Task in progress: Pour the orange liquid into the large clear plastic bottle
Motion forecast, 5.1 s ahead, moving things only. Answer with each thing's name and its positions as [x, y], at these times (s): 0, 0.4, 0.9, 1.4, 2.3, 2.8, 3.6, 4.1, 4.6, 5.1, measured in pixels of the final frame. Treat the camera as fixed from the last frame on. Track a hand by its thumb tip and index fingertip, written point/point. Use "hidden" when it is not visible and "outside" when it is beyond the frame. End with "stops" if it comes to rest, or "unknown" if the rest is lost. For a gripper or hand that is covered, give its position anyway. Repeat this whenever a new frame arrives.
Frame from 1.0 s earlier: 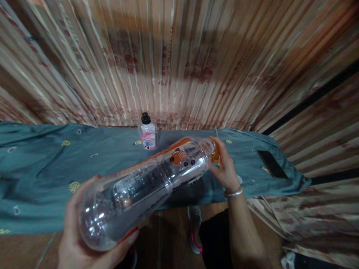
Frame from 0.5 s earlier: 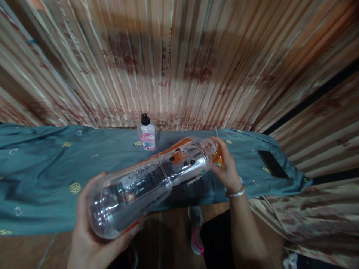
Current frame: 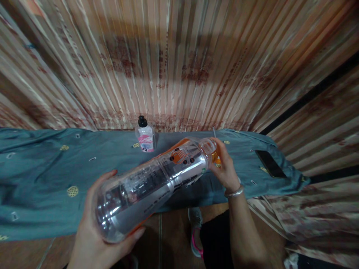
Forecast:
large clear plastic bottle with silver label: [155, 186] [153, 189] hidden hidden [148, 194] stops
right hand: [200, 159]/[209, 139] [200, 159]/[208, 139] [200, 160]/[208, 139] [200, 160]/[208, 137] [201, 158]/[207, 138] [202, 156]/[207, 138] [205, 155]/[208, 138] stops

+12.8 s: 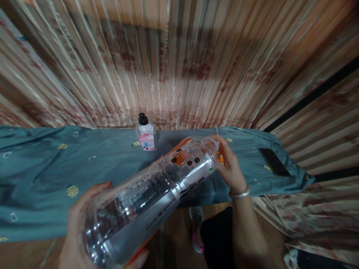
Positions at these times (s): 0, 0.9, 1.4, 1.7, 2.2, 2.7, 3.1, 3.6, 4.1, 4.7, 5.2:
left hand: [140, 231]/[106, 179] [139, 231]/[106, 180] [140, 231]/[107, 179] [140, 230]/[108, 179] [140, 232]/[108, 179] [141, 232]/[107, 179] [139, 235]/[109, 183] [135, 238]/[106, 183] [142, 232]/[111, 183] [139, 231]/[109, 182] [140, 236]/[111, 185]

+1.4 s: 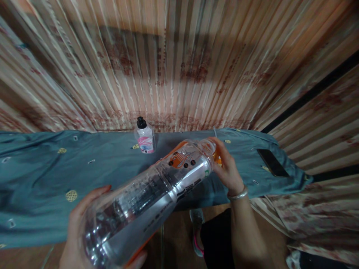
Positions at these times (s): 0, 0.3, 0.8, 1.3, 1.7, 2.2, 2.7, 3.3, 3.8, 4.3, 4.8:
left hand: [139, 234]/[106, 183] [139, 233]/[107, 183] [139, 235]/[107, 183] [139, 235]/[106, 182] [137, 238]/[108, 186] [134, 242]/[105, 187] [140, 235]/[109, 187] [138, 235]/[108, 186] [139, 239]/[110, 189] [139, 239]/[109, 188] [140, 241]/[109, 188]

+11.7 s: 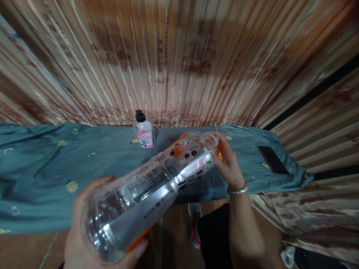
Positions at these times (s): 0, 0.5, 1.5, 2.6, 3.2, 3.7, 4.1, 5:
large clear plastic bottle with silver label: [149, 191] [149, 191] [148, 192] [149, 192] [149, 186] stops
left hand: [138, 228]/[108, 176] [137, 227]/[107, 176] [138, 229]/[107, 173] [136, 226]/[107, 175] [135, 217]/[110, 176] stops

